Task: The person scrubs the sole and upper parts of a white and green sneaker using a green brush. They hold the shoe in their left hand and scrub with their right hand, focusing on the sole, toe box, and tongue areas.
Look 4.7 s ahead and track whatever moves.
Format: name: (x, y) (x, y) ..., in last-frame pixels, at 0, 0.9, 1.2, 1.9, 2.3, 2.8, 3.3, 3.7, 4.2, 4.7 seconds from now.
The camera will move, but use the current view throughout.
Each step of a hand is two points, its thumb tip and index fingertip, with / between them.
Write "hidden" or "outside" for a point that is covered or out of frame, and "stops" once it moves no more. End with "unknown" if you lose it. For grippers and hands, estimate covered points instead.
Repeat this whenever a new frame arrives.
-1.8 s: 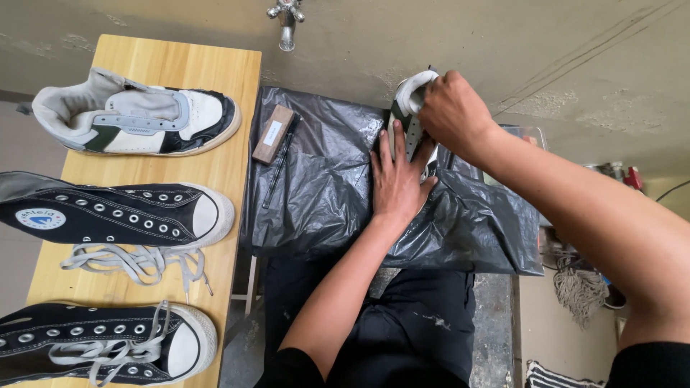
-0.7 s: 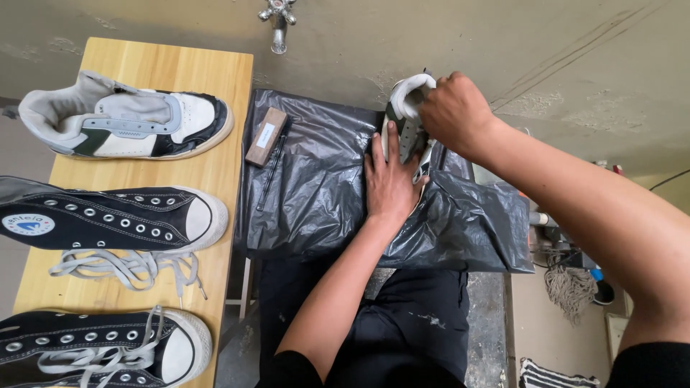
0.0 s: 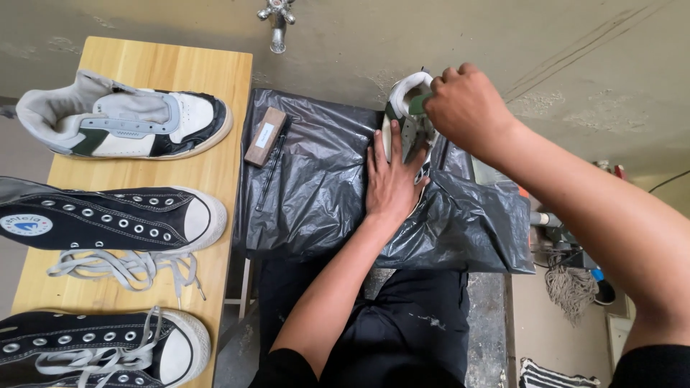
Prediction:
white and green sneaker: (406, 142) (414, 145) (413, 144) (412, 141) (417, 145) (414, 146) (422, 146) (410, 145) (418, 144) (417, 149)
green scrub brush: (420, 105) (438, 149) (440, 173) (432, 153) (443, 179) (429, 184) (471, 221) (433, 154) (412, 134) (407, 143)
left hand: (428, 179)/(427, 137) (432, 183)/(422, 153) (425, 183)/(417, 158) (423, 182)/(413, 166) (441, 198)/(418, 154) (420, 174)/(409, 161) (424, 176)/(403, 144) (409, 150)/(383, 122) (396, 138)/(395, 138) (400, 148)/(387, 129)
right hand: (438, 103)/(451, 115) (464, 166)/(464, 164) (463, 187)/(447, 176) (427, 183)/(432, 154) (451, 200)/(443, 174) (427, 214)/(428, 183) (460, 272)/(472, 218) (433, 188)/(437, 155) (410, 162)/(418, 135) (419, 176)/(407, 153)

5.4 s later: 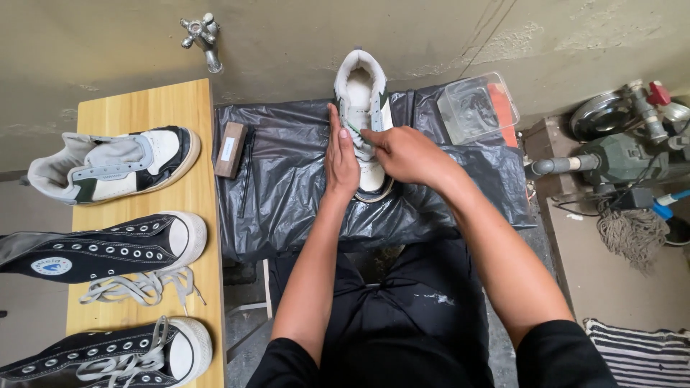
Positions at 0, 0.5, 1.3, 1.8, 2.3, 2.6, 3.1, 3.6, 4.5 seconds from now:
green scrub brush: (359, 134) (359, 133) (365, 101) (347, 117) (381, 136) (360, 130) (356, 134) (359, 137) (351, 150)
left hand: (342, 132)/(332, 107) (339, 135)/(333, 109) (356, 106)/(348, 93) (356, 105)/(348, 110) (380, 124)/(373, 112) (370, 116)/(371, 111) (362, 125)/(361, 114) (368, 125)/(372, 115) (362, 146)/(372, 136)
right hand: (378, 151)/(366, 137) (378, 152)/(364, 134) (410, 87)/(398, 70) (379, 104)/(382, 92) (386, 108)/(380, 95) stops

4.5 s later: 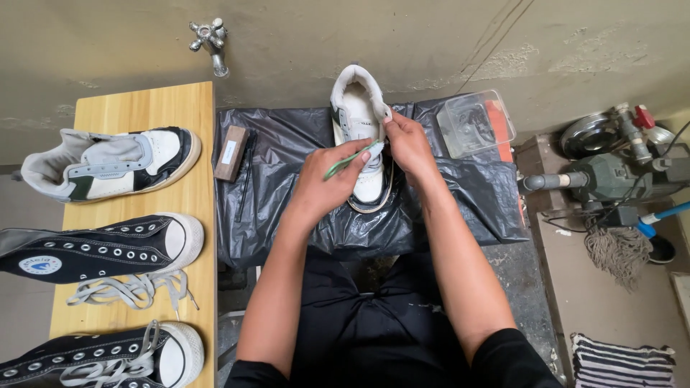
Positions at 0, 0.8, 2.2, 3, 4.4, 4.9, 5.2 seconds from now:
green scrub brush: (354, 158) (447, 207) (376, 139) (382, 130) (399, 118) (387, 199) (400, 139)
left hand: (364, 155)/(375, 145) (396, 211)/(407, 183) (357, 109)/(357, 121) (358, 107)/(344, 128) (351, 114)/(351, 125) (350, 115)/(348, 126) (352, 113)/(348, 131)
right hand: (383, 116)/(378, 105) (463, 199)/(443, 201) (387, 163)/(375, 136) (397, 142)/(383, 119) (406, 146)/(402, 109) (393, 226)/(383, 201) (408, 156)/(402, 132)

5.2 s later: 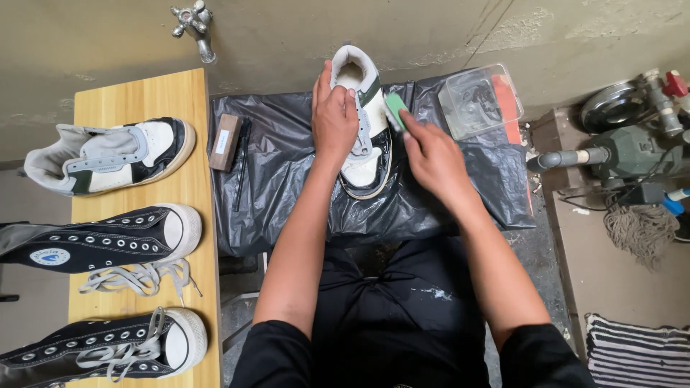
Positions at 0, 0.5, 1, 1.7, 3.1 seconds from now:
green scrub brush: (400, 117) (392, 187) (387, 137) (391, 145) (414, 142)
left hand: (349, 91)/(346, 111) (348, 92)/(346, 112) (350, 90)/(347, 109) (372, 159)/(337, 76) (368, 159)/(313, 109)
right hand: (408, 136)/(402, 109) (404, 211)/(387, 182) (398, 159)/(384, 130) (401, 165)/(391, 138) (428, 149)/(420, 135)

